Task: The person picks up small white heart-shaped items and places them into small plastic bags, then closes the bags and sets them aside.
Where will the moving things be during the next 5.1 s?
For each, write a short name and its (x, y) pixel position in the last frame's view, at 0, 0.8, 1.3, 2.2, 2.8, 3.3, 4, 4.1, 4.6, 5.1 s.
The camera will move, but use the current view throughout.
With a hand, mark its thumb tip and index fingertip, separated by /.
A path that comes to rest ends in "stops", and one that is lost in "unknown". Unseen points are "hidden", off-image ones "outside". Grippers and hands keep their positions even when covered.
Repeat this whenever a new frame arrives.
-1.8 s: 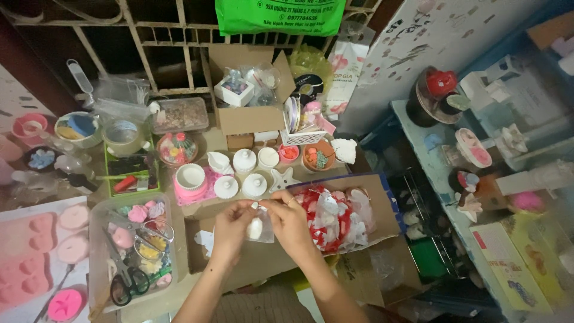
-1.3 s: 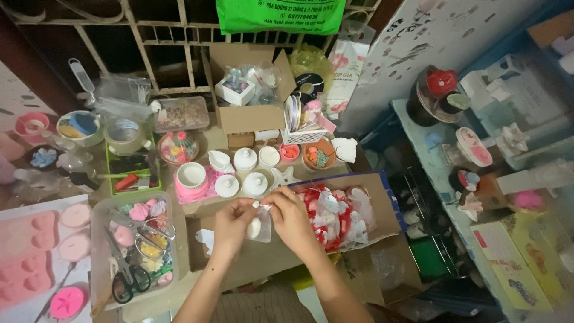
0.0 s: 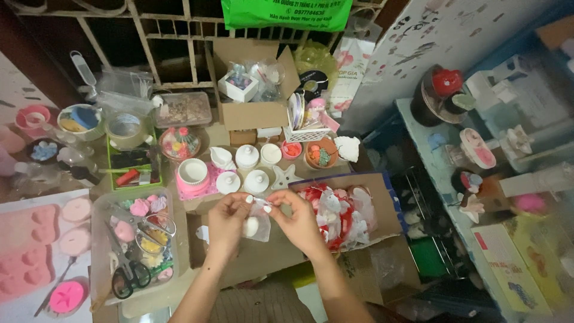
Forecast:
sheer drawstring pouch with white heart: (255, 226) (255, 227) (254, 226) (253, 229) (245, 227) (259, 211) (286, 225) (281, 227) (228, 256) (182, 263)
left hand: (249, 201)/(251, 198) (249, 201)/(250, 198) (252, 204)/(254, 198) (247, 201)/(251, 199) (227, 194)/(233, 194) (220, 198)/(226, 197) (270, 239)/(273, 197) (281, 243)/(279, 205) (236, 220)/(242, 213) (188, 240)/(192, 237)
right hand: (268, 210)/(269, 201) (272, 206)/(271, 199) (269, 215)/(266, 205) (263, 219)/(262, 208) (275, 222)/(277, 218) (291, 222)/(299, 221) (285, 207)/(297, 203) (284, 204)/(295, 200) (254, 208)/(252, 203) (213, 228)/(209, 221)

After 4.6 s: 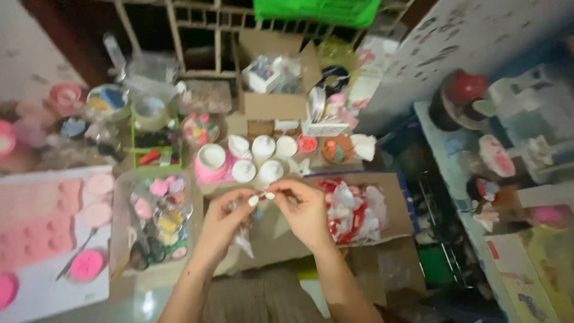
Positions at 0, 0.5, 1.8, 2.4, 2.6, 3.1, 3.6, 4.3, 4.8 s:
sheer drawstring pouch with white heart: (243, 237) (195, 242) (167, 263) (184, 277) (186, 278) (190, 279) (193, 277) (196, 275) (203, 262)
white paper gift tag: hidden hidden (222, 204) (199, 226) (202, 228) (210, 228) (212, 226) stops
left hand: (252, 203)/(258, 197) (203, 219)/(206, 218) (167, 226)/(172, 224) (189, 230)/(198, 230) (191, 232)/(200, 230) (198, 235)/(205, 231) (198, 232)/(205, 227) (203, 231)/(210, 229) (197, 253)/(201, 211)
right hand: (272, 193)/(270, 187) (227, 211)/(223, 204) (226, 210)/(229, 206) (202, 240)/(206, 238) (205, 244)/(209, 240) (208, 245)/(213, 239) (206, 244)/(211, 238) (203, 235)/(206, 229) (237, 204)/(239, 203)

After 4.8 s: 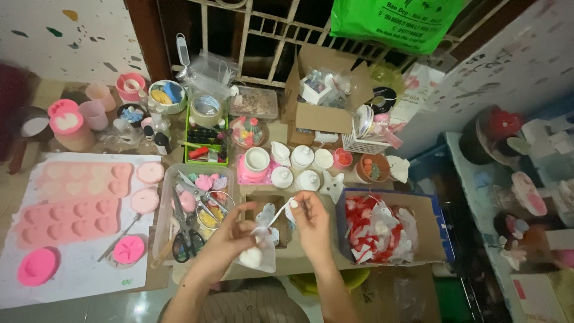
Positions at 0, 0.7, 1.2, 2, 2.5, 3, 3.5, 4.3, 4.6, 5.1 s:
sheer drawstring pouch with white heart: (257, 254) (265, 234) (263, 231) (265, 229) (271, 229) (270, 230) (270, 230) (268, 231) (264, 228) (264, 228)
white paper gift tag: (266, 217) (272, 214) (272, 218) (272, 218) (275, 233) (273, 218) (276, 226) (274, 222) (272, 220) (269, 218)
left hand: (254, 245)/(257, 206) (262, 222)/(255, 197) (262, 217)/(249, 193) (245, 200)/(246, 189) (271, 224)/(266, 174) (277, 222)/(275, 209) (269, 209)/(269, 193) (266, 208)/(267, 211) (261, 206)/(261, 207) (258, 206)/(259, 207)
right hand: (292, 204)/(294, 204) (284, 204)/(286, 200) (289, 208)/(288, 209) (281, 204)/(279, 198) (279, 209)/(274, 204) (285, 198)/(276, 194) (280, 202)/(278, 198) (275, 203)/(279, 196) (269, 207)/(267, 193) (271, 206)/(270, 202)

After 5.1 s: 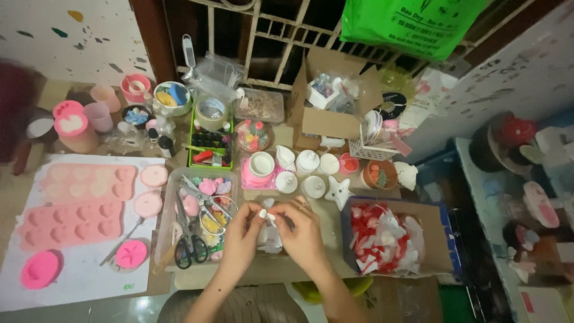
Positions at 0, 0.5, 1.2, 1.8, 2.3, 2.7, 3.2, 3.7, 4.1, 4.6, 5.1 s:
sheer drawstring pouch with white heart: (268, 238) (264, 236) (259, 234) (255, 236) (255, 237) (253, 243) (256, 249) (271, 250) (294, 256) (315, 275) (359, 293)
white paper gift tag: (274, 227) (271, 224) (277, 217) (272, 214) (275, 218) (275, 225) (262, 255) (291, 250) (310, 249) (324, 273) (365, 291)
left hand: (263, 215)/(263, 215) (256, 209)/(259, 211) (244, 208)/(248, 210) (237, 211)/(241, 212) (239, 212)/(242, 212) (230, 209)/(236, 211) (223, 210)/(232, 213) (254, 218)/(257, 221) (305, 239)/(303, 229) (316, 251)/(316, 253) (364, 276)/(362, 279)
right hand: (276, 215)/(275, 211) (273, 226)/(271, 219) (272, 254)/(285, 246) (269, 243)/(273, 236) (270, 245)/(272, 237) (271, 250)/(273, 245) (272, 265)/(274, 261) (291, 254)/(289, 251) (315, 262)/(313, 251) (343, 282)/(345, 277) (374, 304)/(378, 282)

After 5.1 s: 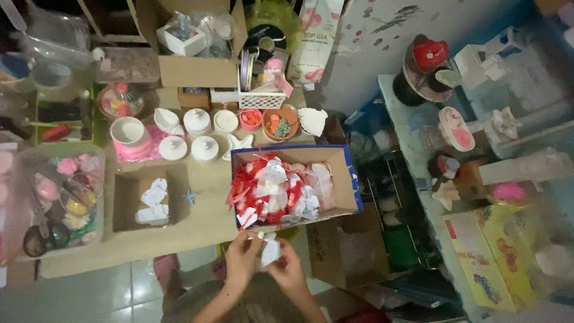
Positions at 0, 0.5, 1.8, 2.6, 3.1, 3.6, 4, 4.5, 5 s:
sheer drawstring pouch with white heart: (261, 256) (277, 209) hidden hidden hidden hidden hidden hidden hidden
white paper gift tag: (270, 252) (293, 199) hidden hidden hidden hidden hidden hidden hidden
sheer white drawstring pouch: hidden (316, 181) (90, 204) (69, 187) (56, 201) (61, 197) (54, 188) (59, 174) (57, 176)
small blue starfish: (190, 196) (190, 196) (204, 198) (98, 171) (84, 179) (92, 185) (75, 194) (79, 180) (76, 180)
left hand: (260, 238)/(260, 241) (191, 252)/(195, 252) (82, 206)/(71, 199) (66, 188)/(61, 173) (61, 179)/(78, 176) (65, 170)/(86, 172) (51, 158)/(72, 153) (36, 150)/(49, 152) (24, 152)/(42, 146)
right hand: (264, 264)/(270, 241) (313, 199)/(313, 198) (204, 202)/(208, 193) (100, 177)/(96, 167) (83, 178)/(78, 167) (60, 169)/(60, 165) (49, 170)/(47, 160) (84, 153)/(88, 147) (106, 153)/(113, 152)

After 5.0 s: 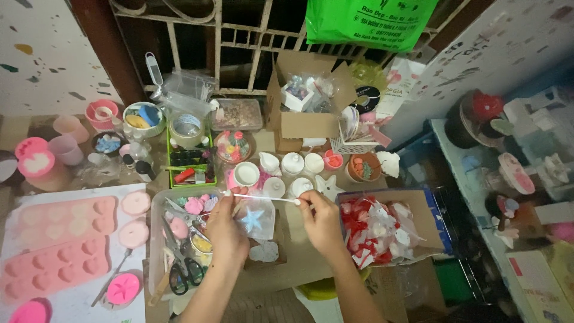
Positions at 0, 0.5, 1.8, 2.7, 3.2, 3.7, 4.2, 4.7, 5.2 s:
left hand: (227, 196)/(237, 192) (228, 201)/(232, 197) (249, 199)/(252, 197) (247, 197)/(249, 194) (249, 202)/(249, 196) (251, 202)/(246, 192) (249, 203)/(243, 188) (231, 195)/(216, 183) (227, 196)/(213, 191)
right hand: (298, 201)/(302, 199) (295, 181)/(284, 183) (267, 197)/(264, 191) (262, 198)/(259, 191) (261, 202)/(257, 191) (268, 205)/(262, 198) (265, 209)/(264, 203) (289, 206)/(287, 205) (303, 200)/(299, 198)

